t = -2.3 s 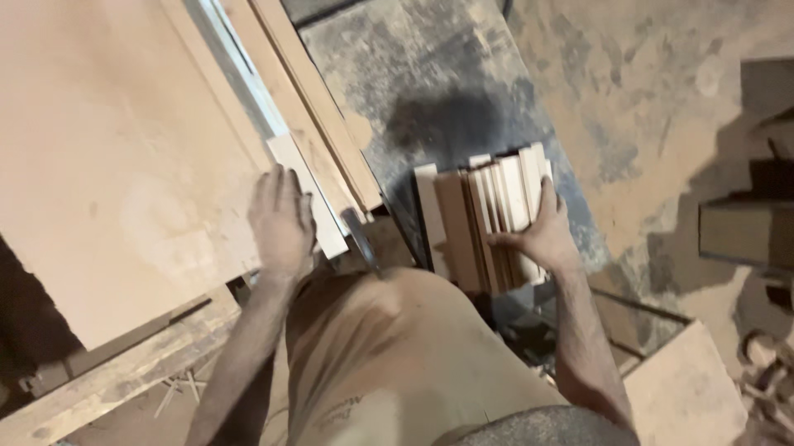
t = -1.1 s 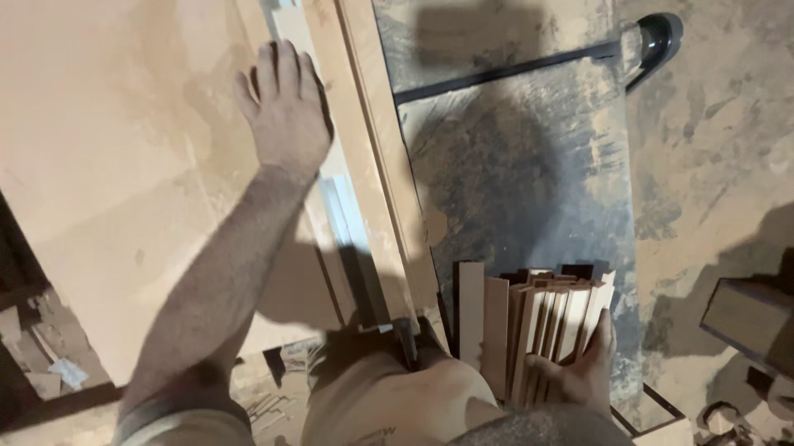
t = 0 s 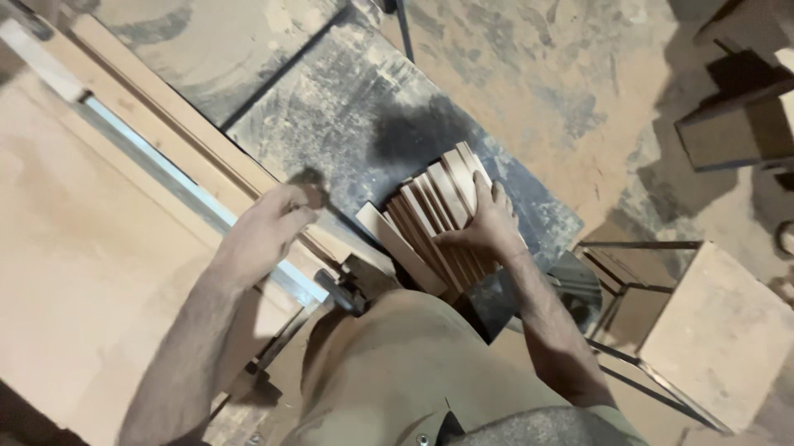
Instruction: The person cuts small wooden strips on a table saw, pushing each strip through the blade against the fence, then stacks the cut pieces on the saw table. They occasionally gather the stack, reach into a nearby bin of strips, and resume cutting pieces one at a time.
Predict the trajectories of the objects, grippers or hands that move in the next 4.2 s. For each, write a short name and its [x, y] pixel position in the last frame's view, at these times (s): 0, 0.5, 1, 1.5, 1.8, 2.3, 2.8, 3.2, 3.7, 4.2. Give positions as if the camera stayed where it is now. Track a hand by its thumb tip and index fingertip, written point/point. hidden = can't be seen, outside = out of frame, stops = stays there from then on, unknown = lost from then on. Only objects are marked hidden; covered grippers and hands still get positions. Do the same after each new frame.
stack of wooden strips: [449, 223] [449, 220] [460, 216] [458, 221] [451, 221] [441, 214] [442, 221] [432, 216] [436, 214] [440, 213]
pale wooden strip: [310, 233] [181, 273] [271, 241] [268, 243] [232, 219] [29, 53] hidden hidden hidden hidden
pale wooden strip: [399, 248] [399, 248] [399, 248] [399, 248] [399, 248] [399, 248] [397, 267] [220, 225] [242, 275] [251, 257]
left hand: [306, 221]/[305, 216] [217, 322]/[215, 326] [296, 268]/[283, 272] [301, 277]/[251, 232] [264, 250]/[221, 210] [115, 120]/[55, 67] [371, 259]/[379, 250] [232, 245]/[239, 236] [220, 302]/[229, 293] [264, 230]/[268, 214]
right hand: [438, 244]/[481, 170] [443, 234]/[488, 166] [452, 228]/[492, 162] [449, 231]/[489, 164] [447, 234]/[486, 169] [439, 228]/[481, 164] [435, 234]/[480, 166] [429, 223]/[475, 158] [438, 215]/[481, 153] [439, 211]/[483, 150]

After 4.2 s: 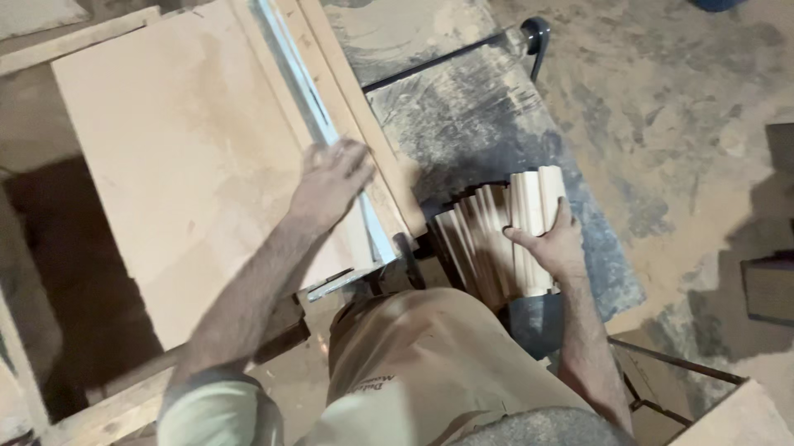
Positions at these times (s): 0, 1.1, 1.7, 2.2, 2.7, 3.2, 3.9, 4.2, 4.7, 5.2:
stack of wooden strips: [506, 238] [505, 239] [509, 248] [516, 257] [501, 244] [496, 233] [492, 238] [495, 239] [506, 239] [510, 237]
pale wooden strip: [345, 198] [361, 215] [356, 207] [317, 144] hidden hidden hidden hidden hidden hidden
left hand: [358, 184]/[368, 172] [370, 242]/[351, 204] [361, 229]/[344, 192] [324, 176]/[308, 129] [268, 40]/outside [446, 266]/[416, 269] [465, 272]/[444, 252] [483, 260]/[464, 241] [481, 245]/[456, 216] [483, 256]/[477, 246]
right hand: [507, 234]/[567, 198] [508, 240]/[568, 203] [510, 249]/[569, 205] [516, 260]/[569, 212] [506, 247]/[566, 203] [498, 241]/[561, 195] [490, 254]/[547, 197] [500, 251]/[545, 198] [498, 254]/[550, 200] [490, 269]/[547, 200]

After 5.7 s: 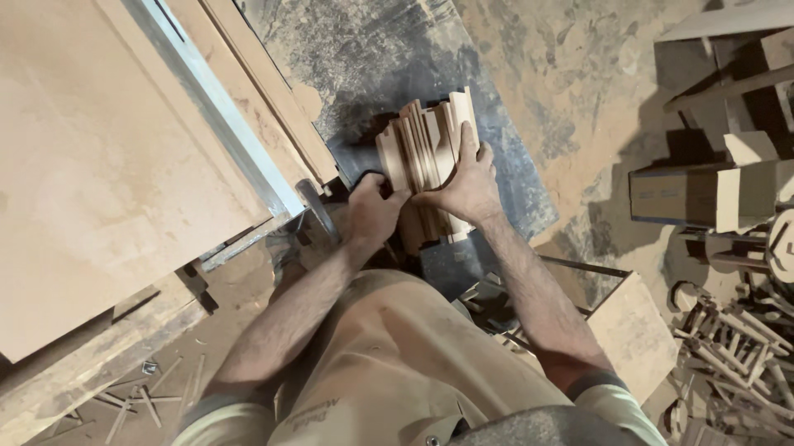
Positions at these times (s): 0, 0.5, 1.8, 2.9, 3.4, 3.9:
pale wooden strip: hidden [397, 192] [230, 202] [250, 151] [173, 43] hidden
left hand: [403, 191]/[386, 181] [400, 191]/[385, 182] [224, 198]/[243, 188] [276, 189]/[236, 134] [204, 91]/[155, 24] outside
right hand: [414, 203]/[472, 121] [423, 192]/[481, 124] [416, 199]/[464, 119] [423, 207]/[470, 126] [428, 214]/[477, 140] [421, 217]/[473, 143]

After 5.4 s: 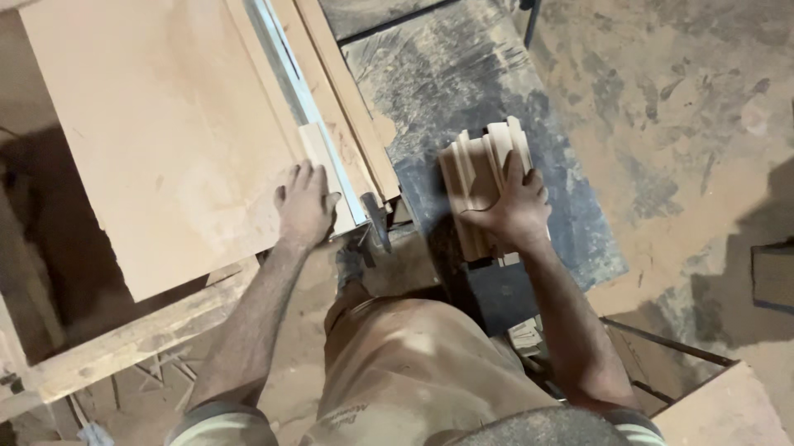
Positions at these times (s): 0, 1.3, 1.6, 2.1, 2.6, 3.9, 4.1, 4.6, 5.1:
stack of wooden strips: [489, 192] [495, 208] [492, 201] [485, 191] [488, 187] [490, 193] [491, 195] [483, 188] [482, 184]
pale wooden strip: [326, 180] [265, 17] outside outside outside outside outside hidden hidden
pale wooden strip: hidden hidden hidden [445, 177] [339, 160] [307, 117] [288, 77] outside outside
left hand: [337, 193]/[320, 162] [287, 73]/[276, 42] outside [458, 198]/[451, 192] [304, 162]/[326, 149] [327, 173]/[307, 128] [309, 136]/[288, 91] outside [460, 193]/[441, 181]
right hand: [461, 216]/[519, 152] [476, 240]/[539, 178] [471, 233]/[536, 173] [463, 219]/[526, 156] [451, 211]/[514, 149] [465, 227]/[526, 159] [466, 230]/[527, 164] [456, 219]/[521, 157] [461, 212]/[523, 150]

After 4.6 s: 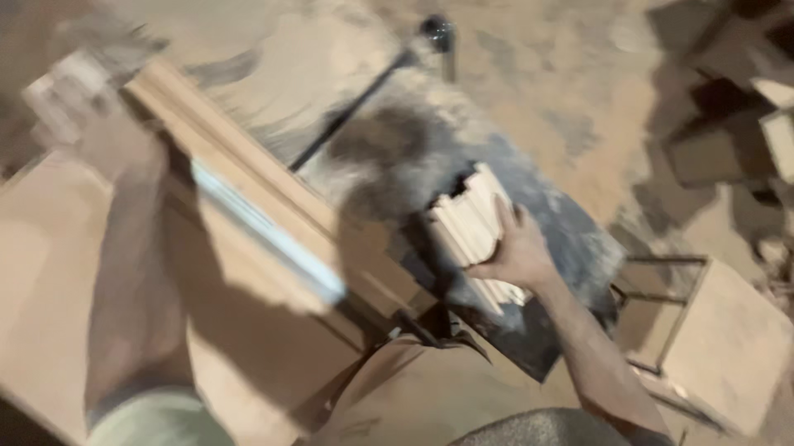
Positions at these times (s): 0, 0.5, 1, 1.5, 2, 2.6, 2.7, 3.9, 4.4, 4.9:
stack of wooden strips: [479, 235] [476, 231] [470, 219] [470, 221] [479, 232] [479, 237] [479, 236] [466, 224] [469, 224] [476, 225]
pale wooden strip: [77, 81] [113, 188] [113, 188] [113, 188] hidden hidden hidden hidden hidden hidden
pale wooden strip: hidden [449, 251] [365, 222] [329, 275] [325, 275] [232, 204] [212, 186] hidden hidden hidden
pale wooden strip: hidden hidden hidden hidden hidden hidden hidden [387, 220] [337, 286] [345, 283]
left hand: [162, 119]/[123, 91] [457, 245]/[432, 236] [343, 212]/[329, 199] [326, 275]/[307, 257] [354, 296]/[315, 261] [261, 226]/[220, 188] [241, 207]/[201, 171] [383, 227]/[369, 211] [336, 292]/[339, 271] [364, 302]/[326, 273]
right hand: [469, 274]/[499, 194] [468, 264]/[498, 187] [448, 248]/[477, 170] [451, 253]/[479, 173] [465, 267]/[492, 184] [471, 274]/[503, 195] [469, 273]/[502, 193] [452, 253]/[483, 175] [454, 250]/[484, 169] [462, 258]/[490, 176]

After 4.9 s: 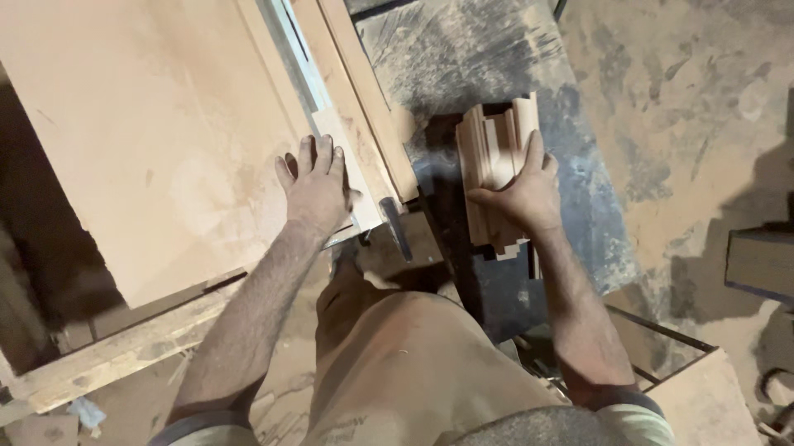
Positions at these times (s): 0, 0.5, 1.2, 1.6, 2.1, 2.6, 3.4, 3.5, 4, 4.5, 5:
stack of wooden strips: [501, 173] [503, 183] [496, 174] [497, 171] [489, 168] [490, 166] [491, 177] [492, 179] [491, 181] [488, 168] [487, 166]
pale wooden strip: [347, 170] [312, 104] outside hidden hidden hidden hidden hidden hidden hidden hidden
grey-faced wooden strip: hidden hidden hidden [465, 175] [442, 158] [331, 170] [324, 124] [318, 112] outside outside outside
left hand: [356, 197]/[335, 151] [331, 144]/[300, 85] outside [483, 170]/[473, 164] [439, 146]/[431, 154] [302, 161]/[315, 155] [336, 166]/[320, 114] [330, 156]/[314, 103] [271, 7]/outside [468, 147]/[452, 141] [451, 153]/[444, 154]
right hand: [471, 199]/[542, 130] [474, 213]/[547, 146] [465, 202]/[546, 145] [468, 194]/[545, 133] [462, 185]/[531, 132] [460, 179]/[527, 127] [467, 196]/[535, 137] [468, 198]/[537, 140] [469, 202]/[540, 148] [463, 190]/[535, 137] [464, 188]/[531, 130]

